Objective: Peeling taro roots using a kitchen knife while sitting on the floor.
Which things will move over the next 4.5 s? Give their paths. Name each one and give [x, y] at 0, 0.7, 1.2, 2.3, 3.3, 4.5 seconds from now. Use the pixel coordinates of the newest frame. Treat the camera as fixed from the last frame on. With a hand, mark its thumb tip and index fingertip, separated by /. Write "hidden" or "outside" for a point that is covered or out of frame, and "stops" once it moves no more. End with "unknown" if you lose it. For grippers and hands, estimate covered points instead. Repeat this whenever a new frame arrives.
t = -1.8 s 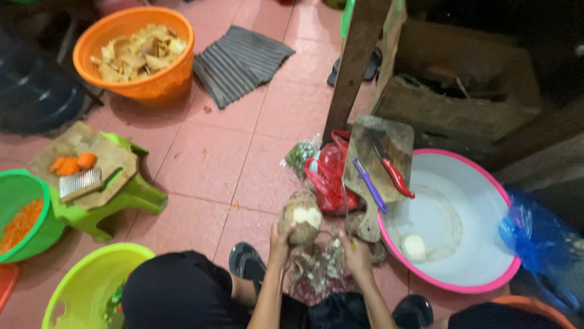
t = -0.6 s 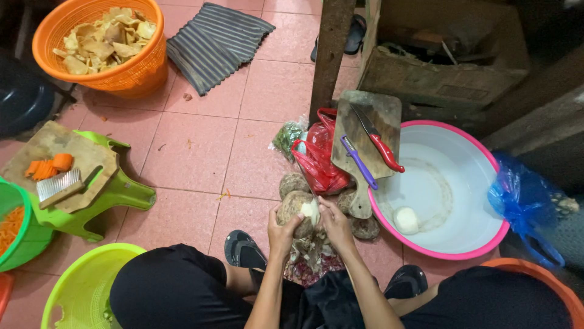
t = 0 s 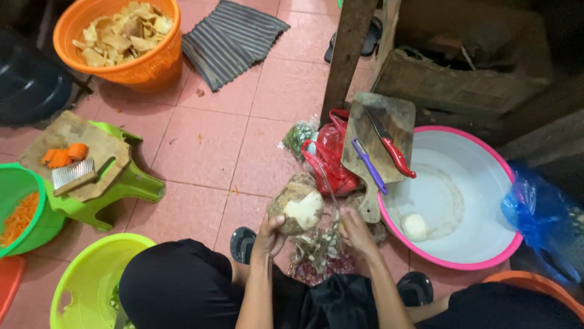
large partly peeled taro root: [297, 208] [301, 216] [300, 218] [301, 222] [294, 213] [302, 221]
yellow-handled kitchen knife: [334, 203] [299, 210] [304, 212] [326, 215] [300, 210] [301, 213]
left hand: [284, 218]/[283, 196] [288, 211]/[286, 198] [293, 209]/[287, 199] [282, 223]/[293, 203] [283, 210]/[282, 195] [298, 222]/[294, 200]
right hand: [343, 212]/[338, 215] [311, 230]/[313, 207] [313, 229]/[312, 209] [335, 224]/[334, 228] [313, 228]/[313, 211] [317, 230]/[315, 208]

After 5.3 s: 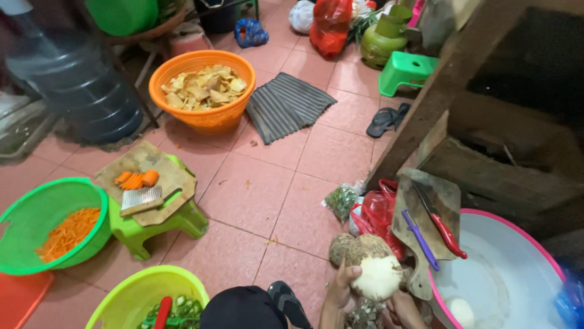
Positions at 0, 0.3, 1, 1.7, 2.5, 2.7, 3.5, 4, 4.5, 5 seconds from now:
large partly peeled taro root: [374, 268] [363, 255] [356, 279] [350, 271] [346, 279] [346, 280] [342, 261] [343, 261] [349, 266] [346, 269]
yellow-handled kitchen knife: [388, 259] [400, 257] [357, 266] [384, 253] [350, 268] [348, 264] [349, 245] [373, 248] [376, 262] [353, 265]
left hand: [359, 273]/[358, 245] [352, 259]/[351, 245] [353, 281]/[348, 257] [342, 277]/[339, 252] [346, 274]/[335, 256] [342, 273]/[331, 256] [349, 266]/[337, 253] [351, 269]/[332, 251] [349, 262]/[337, 249] [351, 268]/[339, 258]
right hand: [391, 287]/[390, 304] [410, 273]/[403, 282] [372, 288]/[373, 267] [395, 276]/[389, 280] [364, 287]/[363, 269] [362, 284]/[362, 269] [363, 269]/[361, 253] [377, 259]/[373, 250] [383, 281]/[374, 289] [367, 286]/[366, 262]

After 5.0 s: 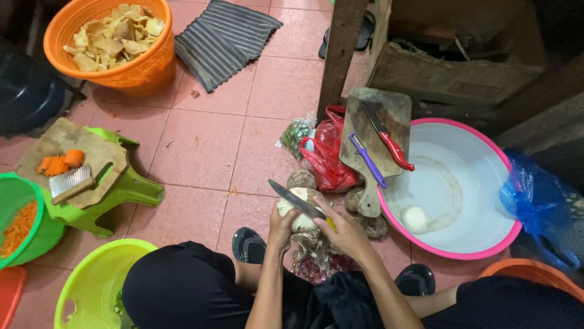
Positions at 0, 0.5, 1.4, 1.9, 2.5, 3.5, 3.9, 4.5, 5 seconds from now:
large partly peeled taro root: [300, 209] [300, 210] [294, 207] [300, 209] [294, 208] [292, 212] [305, 222] [294, 200] [304, 205]
yellow-handled kitchen knife: [303, 205] [306, 197] [327, 212] [298, 204] [299, 196] [293, 201] [319, 195] [320, 198] [307, 203]
left hand: [303, 207]/[293, 200] [312, 211]/[294, 203] [288, 205]/[277, 187] [305, 209]/[288, 196] [309, 210]/[281, 198] [297, 212]/[280, 197] [306, 225]/[293, 201] [279, 199]/[286, 193] [308, 213]/[291, 193]
right hand: [317, 222]/[316, 199] [314, 214]/[314, 201] [332, 211]/[334, 231] [312, 218]/[310, 199] [310, 213]/[308, 201] [305, 219]/[304, 204] [326, 205]/[324, 204] [330, 220]/[331, 212] [318, 222]/[326, 196]

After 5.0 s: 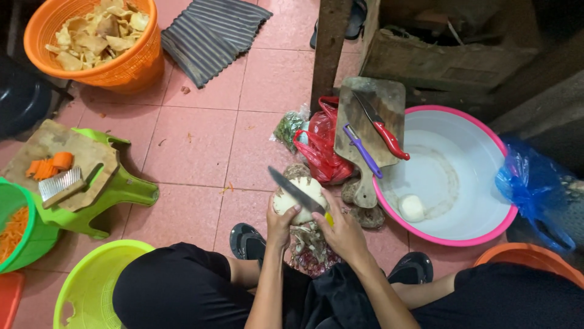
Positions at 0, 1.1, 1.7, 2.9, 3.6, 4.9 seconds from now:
large partly peeled taro root: [299, 200] [291, 197] [300, 203] [310, 214] [313, 219] [308, 227]
yellow-handled kitchen knife: [302, 197] [318, 191] [307, 190] [324, 184] [328, 211] [316, 226]
left hand: [303, 207]/[286, 188] [266, 200]/[291, 193] [300, 210]/[287, 190] [287, 210]/[307, 204] [321, 231]/[312, 210] [307, 241]/[295, 221]
right hand: [314, 216]/[322, 190] [327, 207]/[329, 186] [319, 210]/[322, 190] [330, 207]/[328, 194] [322, 220]/[333, 211] [322, 244]/[326, 239]

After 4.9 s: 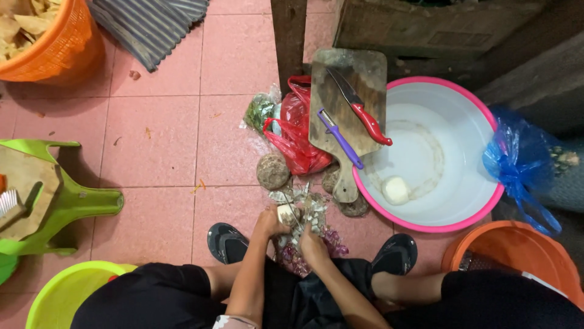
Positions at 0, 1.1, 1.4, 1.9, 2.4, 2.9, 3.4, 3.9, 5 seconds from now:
yellow-handled kitchen knife: [296, 217] [299, 218] [299, 219] [299, 215] [296, 213] [313, 213] [299, 223] [295, 210] [297, 225]
right hand: [303, 236]/[308, 230] [310, 228]/[306, 218] [306, 230]/[302, 218] [302, 227]/[300, 217] [301, 223]/[301, 218] [312, 228]/[314, 225] [313, 241]/[305, 227] [315, 235]/[308, 219] [311, 242]/[308, 235]

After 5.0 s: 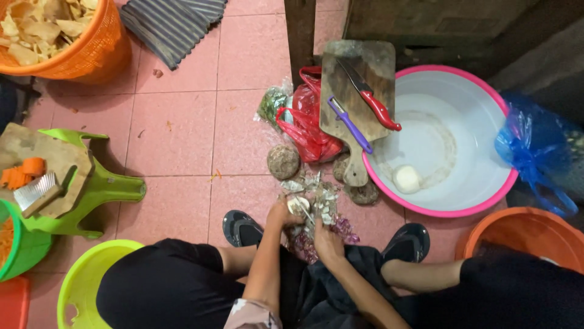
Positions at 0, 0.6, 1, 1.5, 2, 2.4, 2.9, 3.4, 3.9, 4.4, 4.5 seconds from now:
large partly peeled taro root: [297, 208] [295, 210] [294, 208] [295, 208] [295, 198] [292, 196] [291, 201] [293, 198] [297, 207] [295, 216] [294, 215]
yellow-handled kitchen knife: [308, 215] [304, 210] [302, 207] [316, 189] [294, 194] [291, 189] [316, 159] [283, 200] [285, 207] [288, 191] [290, 200]
left hand: [306, 223]/[286, 197] [304, 223]/[286, 206] [305, 221]/[288, 202] [304, 224]/[291, 202] [310, 216]/[292, 196] [309, 208]/[285, 194] [300, 215]/[286, 193] [296, 216]/[289, 197] [301, 225]/[296, 206] [298, 231]/[295, 205] [294, 232]/[293, 207]
right hand: [321, 230]/[318, 224] [313, 222]/[313, 220] [311, 219]/[311, 213] [321, 209]/[327, 206] [307, 214]/[309, 190] [306, 209]/[305, 188] [325, 190]/[323, 178] [306, 215]/[306, 182] [308, 217]/[303, 189] [310, 210]/[306, 194] [312, 214]/[306, 192]

